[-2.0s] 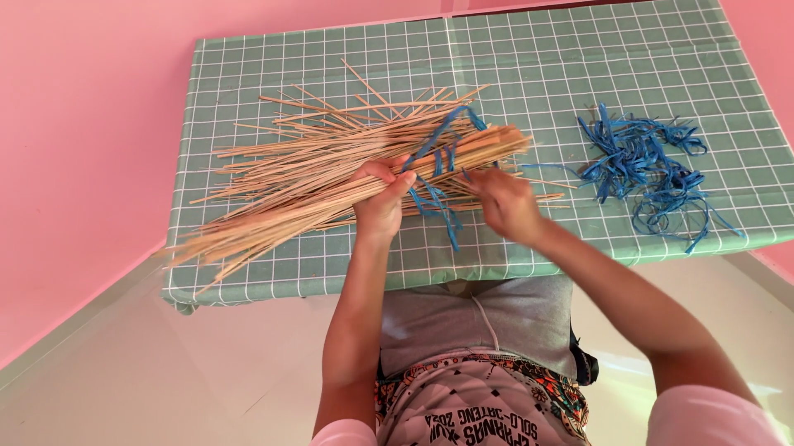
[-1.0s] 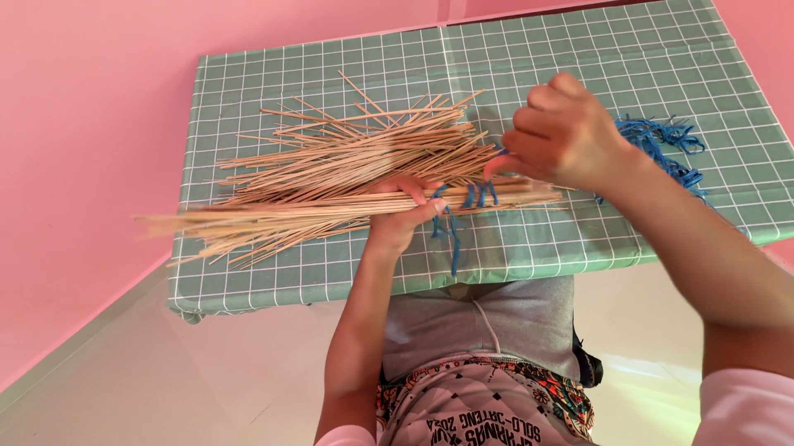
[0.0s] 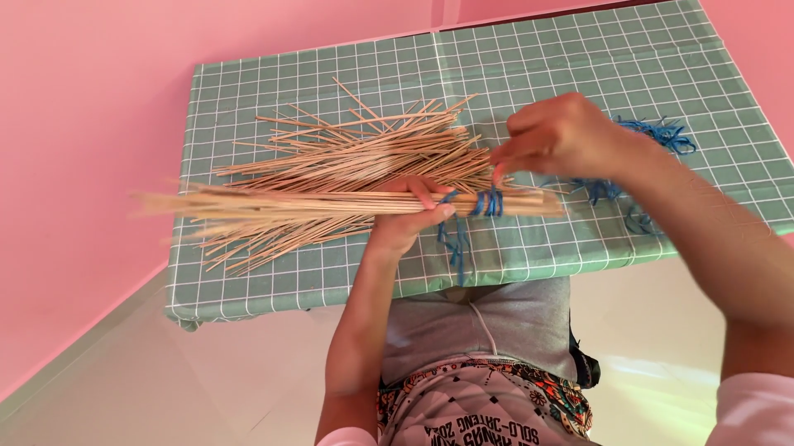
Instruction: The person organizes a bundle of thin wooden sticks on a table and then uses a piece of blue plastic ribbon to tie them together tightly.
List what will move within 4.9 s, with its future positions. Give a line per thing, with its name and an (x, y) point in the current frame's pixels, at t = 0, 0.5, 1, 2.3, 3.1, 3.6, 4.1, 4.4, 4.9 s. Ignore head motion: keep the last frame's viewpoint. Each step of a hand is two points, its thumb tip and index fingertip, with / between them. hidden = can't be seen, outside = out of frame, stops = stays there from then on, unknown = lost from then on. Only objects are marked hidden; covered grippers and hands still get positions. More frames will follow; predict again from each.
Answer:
bundle of thin wooden sticks: (354, 203) (336, 215) (368, 208) (356, 192) (359, 178) (355, 172) (342, 189) (363, 192) (352, 214)
blue plastic ribbon: (481, 203) (484, 189) (465, 216) (467, 205) (475, 200) (480, 206) (478, 226) (469, 225) (463, 237)
left hand: (454, 212)/(431, 207) (464, 202)/(443, 203) (432, 226)/(408, 220) (475, 219)/(465, 216) (460, 213)/(464, 218) (458, 216)/(471, 223) (462, 217)/(451, 209) (454, 219)/(458, 220) (451, 224)/(445, 225)
right hand: (491, 156)/(504, 160) (485, 220)/(490, 222) (482, 222)/(473, 222) (481, 189)/(479, 194) (487, 177)/(483, 184) (487, 183)/(487, 189) (482, 204)/(475, 211) (475, 206)/(471, 213) (474, 221)/(463, 225)

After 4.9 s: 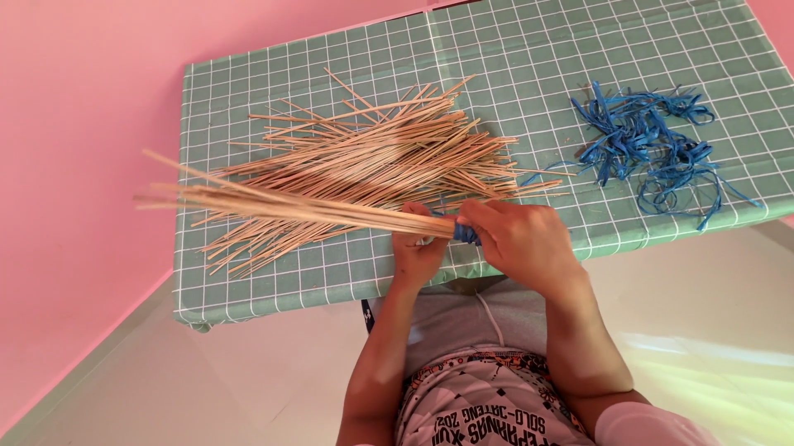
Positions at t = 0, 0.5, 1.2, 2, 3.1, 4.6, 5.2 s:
bundle of thin wooden sticks: (347, 214) (333, 216) (353, 199) (362, 208) (356, 227) (349, 228) (330, 238)
blue plastic ribbon: (465, 232) (460, 223) (466, 210) (464, 215) (465, 224) (468, 227) (473, 233)
left hand: (452, 218)/(446, 220) (456, 225)/(444, 211) (452, 219)/(445, 187) (454, 202)/(451, 191) (451, 224)/(453, 230) (443, 209)/(430, 190) (455, 195)/(438, 189)
right hand: (475, 216)/(465, 220) (466, 207)/(464, 215) (472, 194)/(466, 198) (474, 201)/(465, 204) (471, 205)/(463, 204) (470, 209)/(466, 208) (464, 214)/(455, 214)

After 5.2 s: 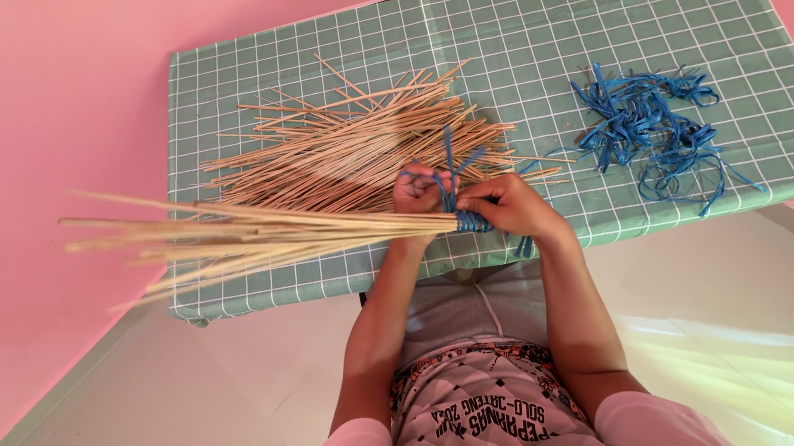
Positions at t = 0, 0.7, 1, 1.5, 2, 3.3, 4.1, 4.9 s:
bundle of thin wooden sticks: (323, 229) (320, 258) (314, 252) (320, 229) (375, 168) (347, 152) (319, 202) (324, 199)
blue plastic ribbon: (469, 219) (460, 227) (456, 228) (467, 216) (461, 186) (471, 192) (469, 206) (473, 205)
left hand: (450, 182)/(432, 176) (457, 191)/(434, 197) (457, 192)/(444, 185) (414, 198)/(436, 197) (448, 230)/(418, 212) (447, 206)/(453, 202) (446, 194)/(437, 181) (462, 210)/(450, 184)
right hand: (459, 201)/(450, 201) (449, 212)/(453, 217) (453, 212)/(457, 223) (458, 200)/(466, 212) (469, 180)/(479, 184) (476, 168)/(477, 170) (474, 186)/(471, 186) (481, 180)/(477, 182)

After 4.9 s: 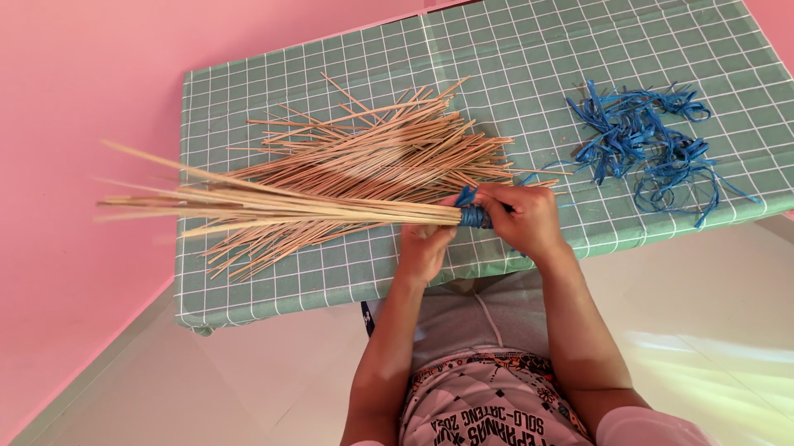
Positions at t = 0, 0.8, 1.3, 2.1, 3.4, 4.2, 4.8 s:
bundle of thin wooden sticks: (329, 209) (336, 187) (346, 189) (332, 186) (344, 192) stops
blue plastic ribbon: (473, 216) (462, 207) (465, 219) (460, 199) (460, 206) stops
left hand: (463, 221)/(451, 196) (450, 197)/(442, 190) (457, 207)/(444, 197) (455, 187)/(447, 182) stops
right hand: (480, 192)/(476, 193) (487, 184)/(484, 188) (478, 188)/(475, 181) (474, 199)/(472, 199) (461, 184)/(489, 163) (464, 190)/(455, 182) (460, 192)/(452, 181)

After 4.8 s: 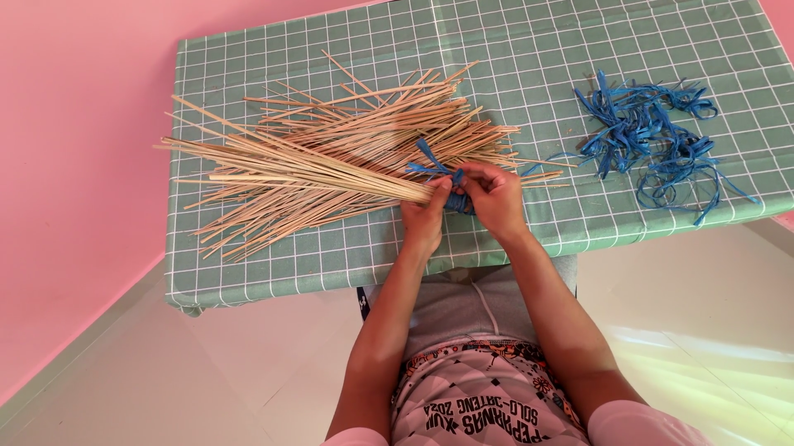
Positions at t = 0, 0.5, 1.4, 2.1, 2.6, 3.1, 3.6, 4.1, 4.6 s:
bundle of thin wooden sticks: (341, 176) (345, 175) (338, 181) (340, 181) (342, 180) (340, 178) (335, 180) (331, 188) (330, 190)
left hand: (454, 181)/(451, 177) (457, 180)/(443, 179) (454, 186)/(443, 180) (464, 191)/(452, 183) (459, 188)/(446, 186) (457, 192)/(442, 180) (460, 194)/(454, 184) (459, 199)/(455, 195) (439, 207)/(460, 191)
right hand: (460, 179)/(453, 167) (464, 183)/(462, 170) (460, 184)/(460, 174) (462, 184)/(462, 173) (457, 189)/(460, 179) (460, 187)/(461, 181) (462, 189)/(465, 179) stops

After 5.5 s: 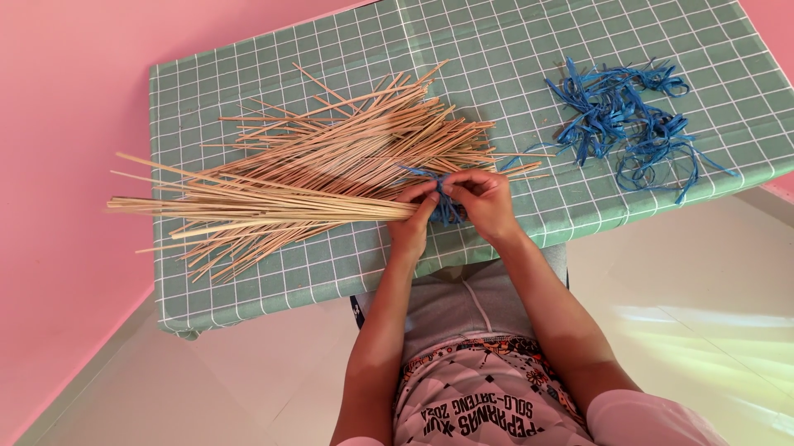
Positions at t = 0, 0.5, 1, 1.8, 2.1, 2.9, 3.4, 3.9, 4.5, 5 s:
bundle of thin wooden sticks: (313, 208) (313, 207) (314, 207) (317, 196) (316, 209) (302, 189) (297, 200) (298, 215) (302, 237) (288, 236)
left hand: (438, 194)/(434, 181) (434, 193)/(436, 185) (441, 197)/(436, 191) (443, 192)/(433, 190) (436, 190)/(433, 188) (438, 183)/(429, 185) (438, 175)/(433, 173) (438, 188)/(434, 175) (438, 195)/(431, 178) (433, 191)/(422, 174)
right hand: (441, 188)/(441, 179) (440, 188)/(439, 182) (440, 188)/(440, 184) (440, 185)/(438, 189) (436, 182)/(430, 187) (438, 175)/(432, 179) (441, 168)/(435, 176) (444, 170)/(441, 177) (447, 174)/(444, 184) (443, 182)/(441, 191)

